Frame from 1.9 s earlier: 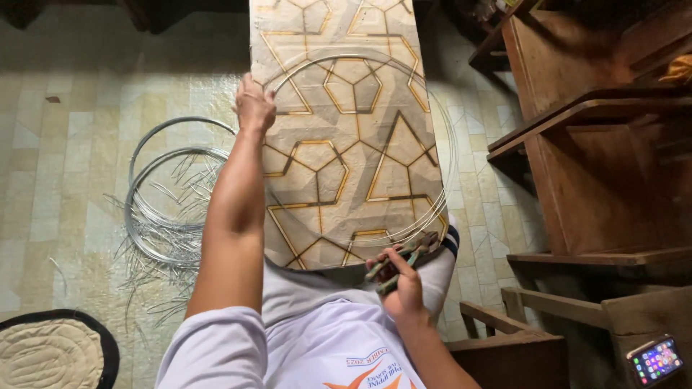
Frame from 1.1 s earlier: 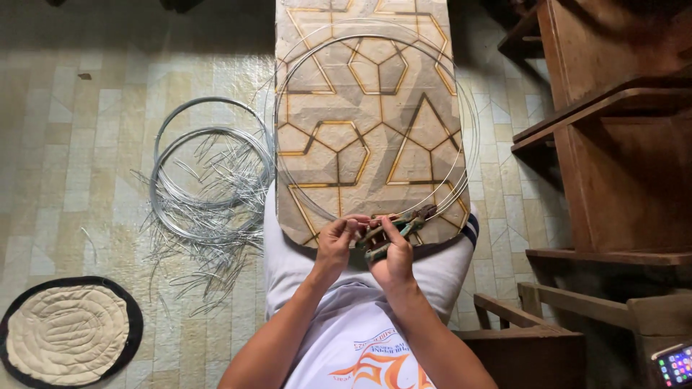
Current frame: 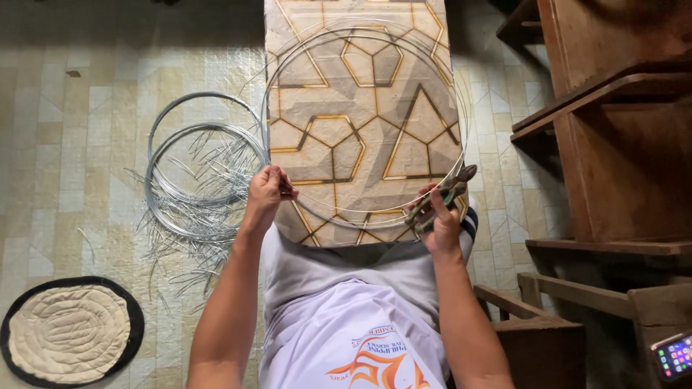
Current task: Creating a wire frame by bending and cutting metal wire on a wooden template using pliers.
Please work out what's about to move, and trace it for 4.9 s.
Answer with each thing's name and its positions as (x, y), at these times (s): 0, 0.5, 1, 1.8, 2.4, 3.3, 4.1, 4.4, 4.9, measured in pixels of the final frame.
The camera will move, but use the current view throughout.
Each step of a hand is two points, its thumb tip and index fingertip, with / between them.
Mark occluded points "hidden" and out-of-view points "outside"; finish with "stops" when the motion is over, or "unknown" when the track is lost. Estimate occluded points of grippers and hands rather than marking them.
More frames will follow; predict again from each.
green-handled cutting pliers: (441, 198) (444, 202) (440, 200) (447, 198) (429, 204) stops
left hand: (274, 165)/(284, 177) (330, 209)/(312, 182) (294, 178)/(300, 153) (335, 206)/(340, 204) (358, 217)/(362, 214) (356, 216)/(358, 216) (361, 219)/(368, 219) (369, 222)/(371, 223) (370, 226)/(374, 228)
right hand: (434, 188)/(432, 187) (433, 191)/(437, 189) (429, 187)/(434, 186) (442, 183)/(440, 184) (413, 198)/(413, 200) (407, 199)/(410, 205) stops

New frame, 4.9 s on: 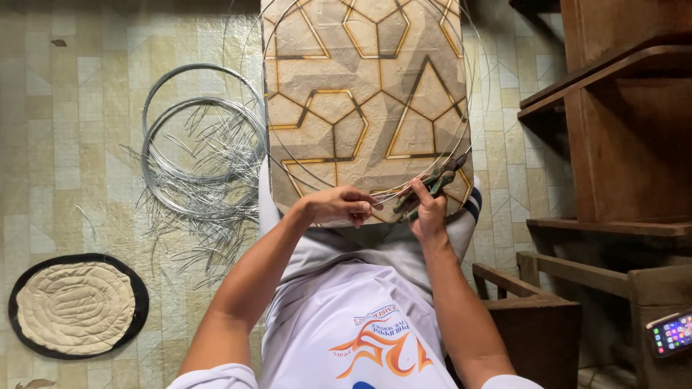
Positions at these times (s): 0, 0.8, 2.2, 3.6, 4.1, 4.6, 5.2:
green-handled cutting pliers: (431, 187) (429, 186) (429, 185) (446, 170) (445, 174) (421, 195) (412, 219)
left hand: (371, 206)/(376, 208) (372, 214)/(380, 212) (374, 207)/(365, 214) (374, 200)/(371, 207) (370, 200)/(365, 208) (387, 197)/(385, 198) (375, 195)/(373, 193)
right hand: (412, 182)/(417, 186) (408, 178)/(417, 180) (409, 179)/(416, 181) (425, 162)/(432, 161) (425, 166)/(430, 168) (408, 182)/(407, 186) (401, 231)/(402, 224)

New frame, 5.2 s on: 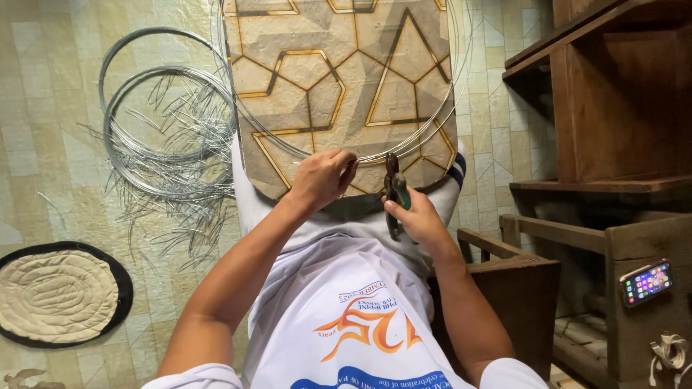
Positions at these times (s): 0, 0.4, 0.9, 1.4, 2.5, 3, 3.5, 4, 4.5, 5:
green-handled cutting pliers: (395, 189) (393, 187) (390, 187) (385, 188) (436, 149) (434, 144) (431, 151) (422, 183) (387, 177) (409, 161)
loose bunch of thin wire hoops: (341, 51) (340, 50) (339, 50) (339, 49) (341, 53) (342, 55) (346, 55) (362, 61) (355, 64) (352, 60)
left hand: (355, 166)/(353, 164) (351, 166)/(351, 163) (354, 169)/(352, 167) (376, 167)/(375, 152) (361, 181)/(358, 182) (269, 180)/(261, 176) (289, 132)/(247, 110) (269, 85)/(251, 51) (337, 180)/(336, 167) (333, 168)/(334, 165)
right hand: (384, 203)/(385, 195) (385, 202)/(385, 192) (383, 201)/(387, 204) (366, 205)/(375, 205) (427, 142)/(417, 141) (419, 138)/(419, 135) (419, 140)/(420, 139) (412, 167)/(411, 169) (379, 164)/(378, 164) (390, 153)/(395, 151)

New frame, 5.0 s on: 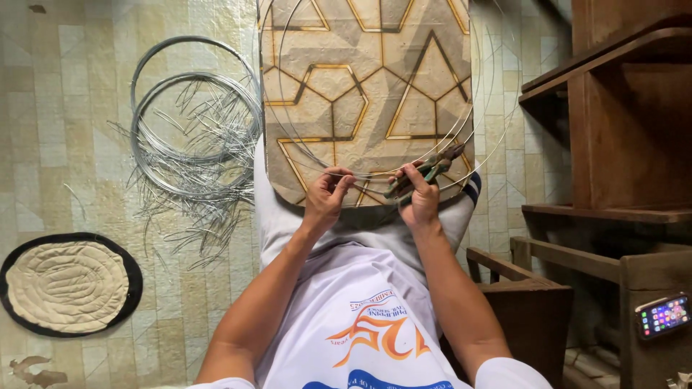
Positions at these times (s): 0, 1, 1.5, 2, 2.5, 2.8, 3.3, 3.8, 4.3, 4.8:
left hand: (352, 175)/(352, 173) (356, 184)/(359, 182) (355, 179)/(357, 179) (355, 179)/(357, 180) (355, 176)/(358, 176) (358, 176)/(360, 173) (360, 179)/(368, 178) (367, 184)/(368, 185) (368, 180)/(367, 182) (368, 181)/(368, 188)

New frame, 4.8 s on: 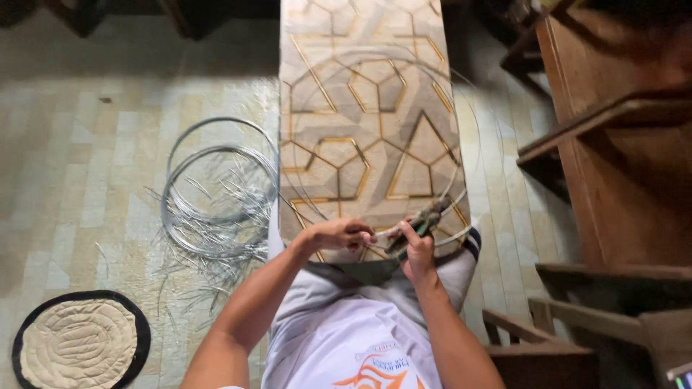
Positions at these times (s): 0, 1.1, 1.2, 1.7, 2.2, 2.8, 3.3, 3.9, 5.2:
green-handled cutting pliers: (418, 227) (418, 224) (418, 224) (420, 222) (419, 222) (441, 207) (428, 216) (432, 224) (394, 247)
left hand: (372, 235)/(372, 243) (375, 237)/(368, 247) (375, 234)/(370, 245) (372, 231)/(373, 243) (373, 232)/(372, 242) (343, 235)/(338, 247) (361, 248)/(354, 239) (375, 225)/(374, 223) (372, 224)/(369, 222)
right hand: (399, 223)/(404, 223) (404, 227)/(407, 214) (402, 222)/(407, 214) (400, 216)/(406, 214) (399, 218)/(404, 217) (426, 203)/(427, 197) (411, 210)/(413, 210) (419, 213)/(420, 215) (387, 264)/(389, 263)

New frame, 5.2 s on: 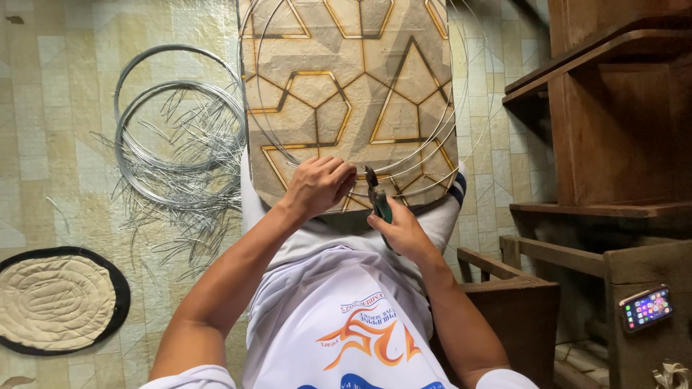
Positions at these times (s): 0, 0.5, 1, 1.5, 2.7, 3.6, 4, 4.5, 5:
green-handled cutting pliers: (377, 198) (375, 197) (373, 198) (371, 209) (433, 166) (447, 179) (436, 203) (394, 194) (395, 188)
left hand: (353, 174)/(351, 172) (351, 174)/(348, 172) (352, 178)/(351, 173) (379, 178)/(376, 176) (305, 203)/(292, 198) (305, 197)/(309, 158) (255, 150)/(275, 112) (289, 202)/(292, 197) (352, 197)/(336, 164)
right hand: (370, 216)/(372, 214) (369, 220)/(369, 206) (356, 223)/(367, 214) (352, 213)/(365, 218) (430, 156)/(422, 153) (445, 170)/(435, 168) (435, 193)/(426, 190) (390, 182)/(384, 181) (391, 174)/(386, 175)

